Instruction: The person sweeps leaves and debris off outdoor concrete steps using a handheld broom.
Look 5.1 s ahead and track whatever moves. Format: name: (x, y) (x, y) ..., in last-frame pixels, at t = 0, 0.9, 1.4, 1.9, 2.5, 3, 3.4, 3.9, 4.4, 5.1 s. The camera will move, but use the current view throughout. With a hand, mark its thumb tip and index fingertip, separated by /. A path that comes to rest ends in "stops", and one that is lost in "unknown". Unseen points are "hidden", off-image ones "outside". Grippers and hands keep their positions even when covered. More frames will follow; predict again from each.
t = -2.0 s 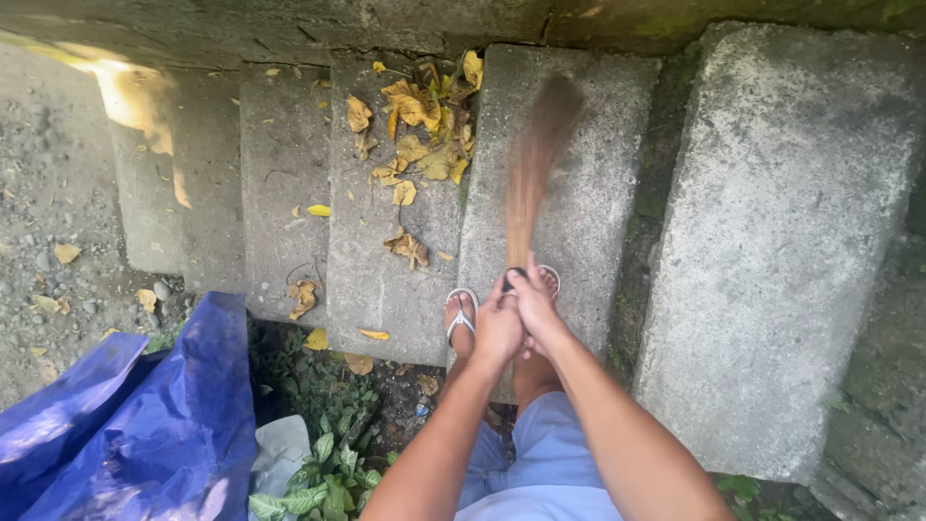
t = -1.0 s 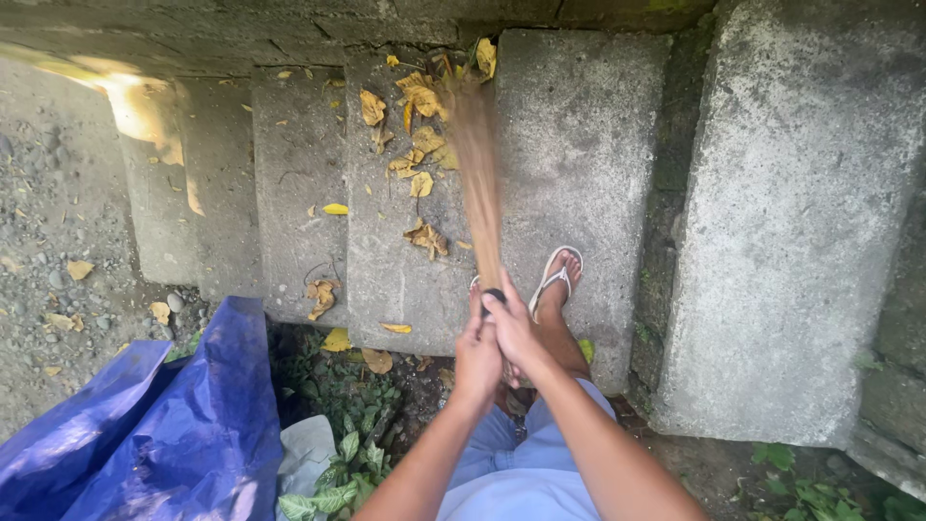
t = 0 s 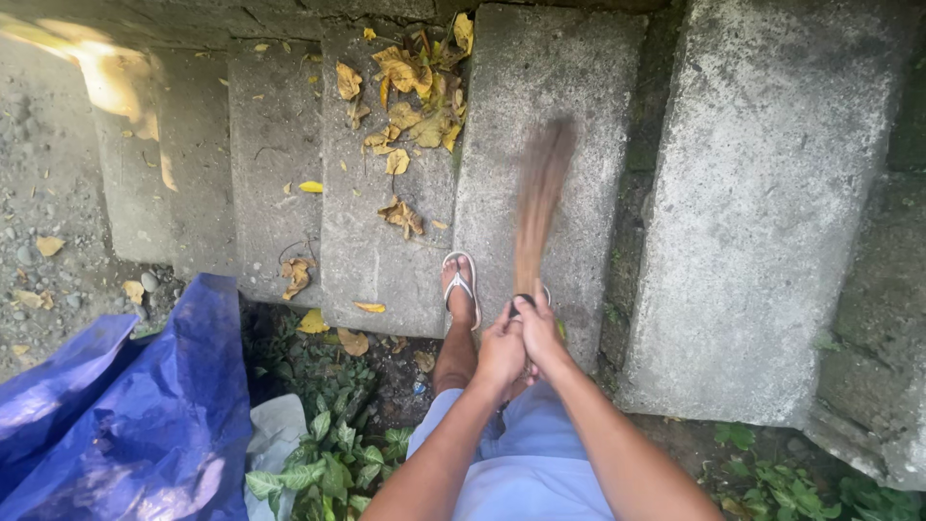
stick broom: (531, 246) (484, 281) (521, 309) (506, 264) (469, 246) (590, 210) (493, 189) (502, 161) (570, 167) (565, 171)
left hand: (523, 317)/(520, 297) (484, 362)/(474, 342) (508, 382)/(504, 359) (514, 360)/(497, 330) (504, 320)/(488, 303) (572, 274)/(567, 257) (511, 277)/(497, 256) (498, 240)/(495, 227) (548, 233)/(544, 216) (558, 247)/(546, 231)
right hand: (517, 301)/(535, 281) (484, 342)/(494, 318) (512, 359)/(524, 334) (514, 340)/(522, 308) (499, 299)/(502, 276) (575, 259)/(578, 249) (509, 261)/(518, 236) (501, 220)/(511, 200) (557, 226)/(569, 217) (560, 233)/(566, 215)

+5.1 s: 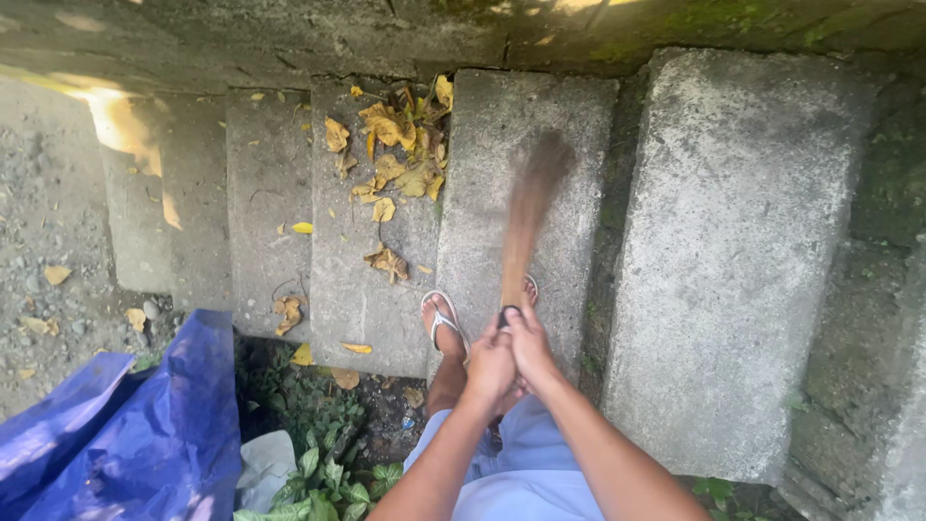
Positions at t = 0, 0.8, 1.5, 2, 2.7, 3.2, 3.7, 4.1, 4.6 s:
stick broom: (518, 253) (511, 221) (531, 221) (482, 224) (399, 226) (329, 229) (248, 247) (267, 280) (431, 360)
left hand: (507, 332)/(500, 311) (503, 285)/(499, 271) (505, 283)/(499, 263) (492, 310)/(481, 291) (424, 295)/(417, 279) (363, 277)/(372, 261) (299, 280)/(303, 268) (330, 277)/(321, 278) (477, 310)/(470, 324)
right hand: (513, 313)/(522, 290) (511, 271)/(518, 254) (526, 276)/(542, 253) (493, 297)/(500, 269) (421, 273)/(427, 243) (388, 218)/(389, 200) (254, 179)/(270, 187) (229, 207)/(244, 226) (377, 341)/(393, 346)

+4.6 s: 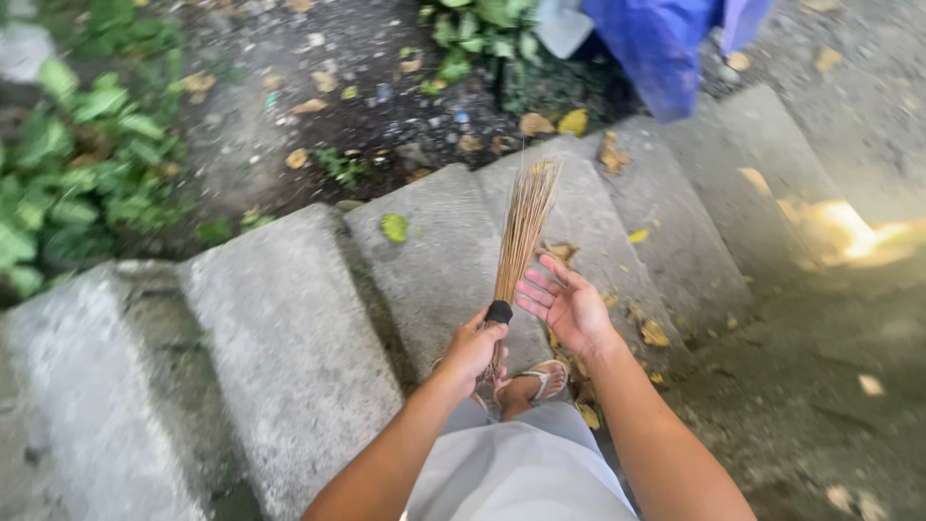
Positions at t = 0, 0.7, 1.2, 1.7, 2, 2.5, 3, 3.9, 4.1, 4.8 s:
stick broom: (512, 268) (355, 299) (458, 293) (463, 315) (463, 329) (472, 336) (484, 352) (465, 380) (503, 348) (528, 348)
round green leaf: (394, 227) (394, 227) (519, 221) (574, 235) stops
left hand: (504, 326)/(497, 304) (379, 346)/(367, 339) (460, 347)/(451, 340) (486, 365)/(479, 363) (489, 393)/(478, 385) (490, 402)/(480, 388) (506, 412)/(498, 403) (503, 415)/(500, 406) (525, 393)/(531, 382) (538, 394)/(549, 387)
right hand: (560, 267)/(542, 257) (391, 338)/(401, 332) (465, 342)/(466, 328) (481, 357)/(478, 350) (487, 379)/(489, 361) (494, 391)/(487, 378) (504, 401)/(496, 385) (503, 410)/(492, 401) (522, 387)/(518, 378) (536, 377)/(534, 378)

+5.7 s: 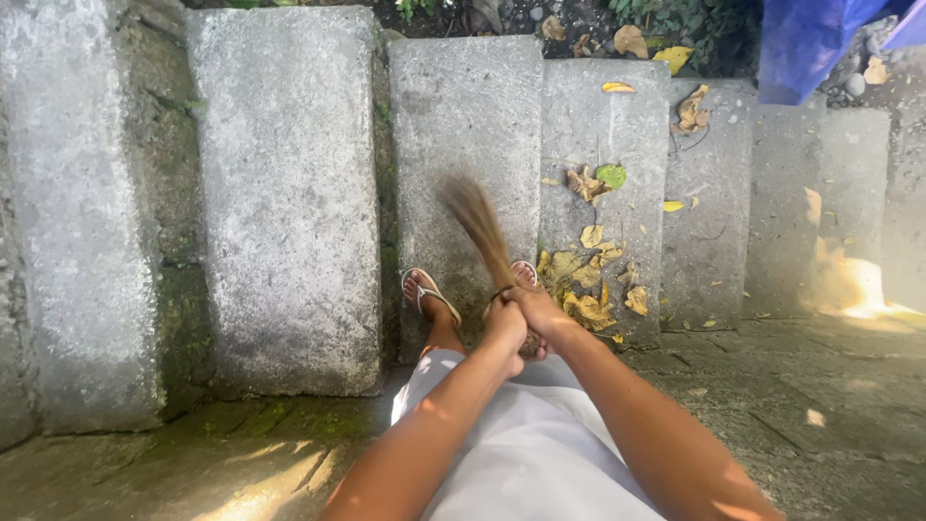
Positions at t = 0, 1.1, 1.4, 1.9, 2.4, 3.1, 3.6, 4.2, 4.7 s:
stick broom: (493, 258) (543, 206) (449, 200) (533, 212) (550, 225) (533, 180) (413, 173) (446, 184) (500, 184)
left hand: (515, 296)/(524, 298) (537, 267)/(545, 260) (464, 250)/(473, 243) (513, 266)/(514, 243) (542, 272)/(553, 273) (520, 247)/(524, 240) (429, 218)/(434, 213) (457, 231)/(461, 224) (504, 244)/(504, 233)
right hand: (513, 294)/(512, 280) (535, 247)/(540, 230) (462, 239)/(461, 227) (520, 260)/(532, 246) (546, 262)/(546, 257) (522, 230)/(529, 214) (430, 220)/(426, 210) (459, 239)/(469, 224) (510, 245)/(522, 231)

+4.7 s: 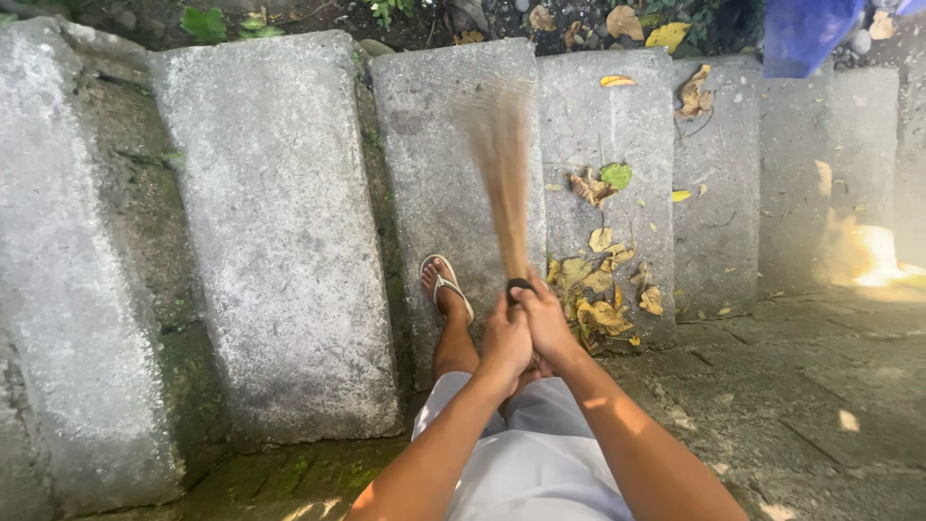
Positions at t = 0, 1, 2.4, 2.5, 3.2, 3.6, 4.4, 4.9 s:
stick broom: (511, 232) (571, 260) (397, 161) (404, 165) (489, 179) (458, 184) (418, 196) (518, 211)
left hand: (524, 305)/(522, 287) (571, 317)/(576, 315) (404, 222)/(410, 213) (411, 220)/(419, 214) (491, 224)/(505, 229) (469, 248)/(475, 236) (433, 256)/(440, 247) (510, 280)/(519, 268)
right hand: (527, 295)/(537, 273) (566, 308)/(571, 291) (410, 218)/(418, 201) (416, 218)/(418, 204) (487, 230)/(492, 218) (472, 248)/(480, 228) (434, 252)/(432, 233) (506, 267)/(519, 247)

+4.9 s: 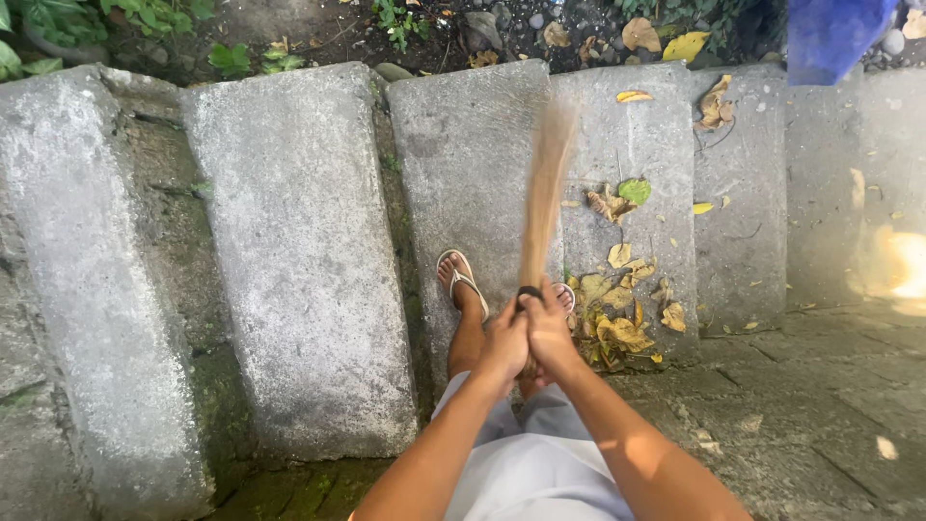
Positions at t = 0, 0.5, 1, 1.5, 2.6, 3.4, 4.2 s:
stick broom: (537, 239) (571, 258) (583, 262) (501, 179) (513, 175) (557, 182) (566, 234)
left hand: (529, 309)/(537, 296) (565, 313)/(576, 307) (585, 316)/(587, 317) (503, 262)/(502, 251) (504, 221)/(516, 230) (544, 233)/(554, 235) (542, 283)/(554, 286)
right hand: (525, 295)/(538, 273) (565, 304)/(560, 288) (579, 304)/(572, 295) (501, 247)/(511, 224) (502, 224)/(511, 216) (547, 232)/(555, 221) (544, 279)/(552, 265)

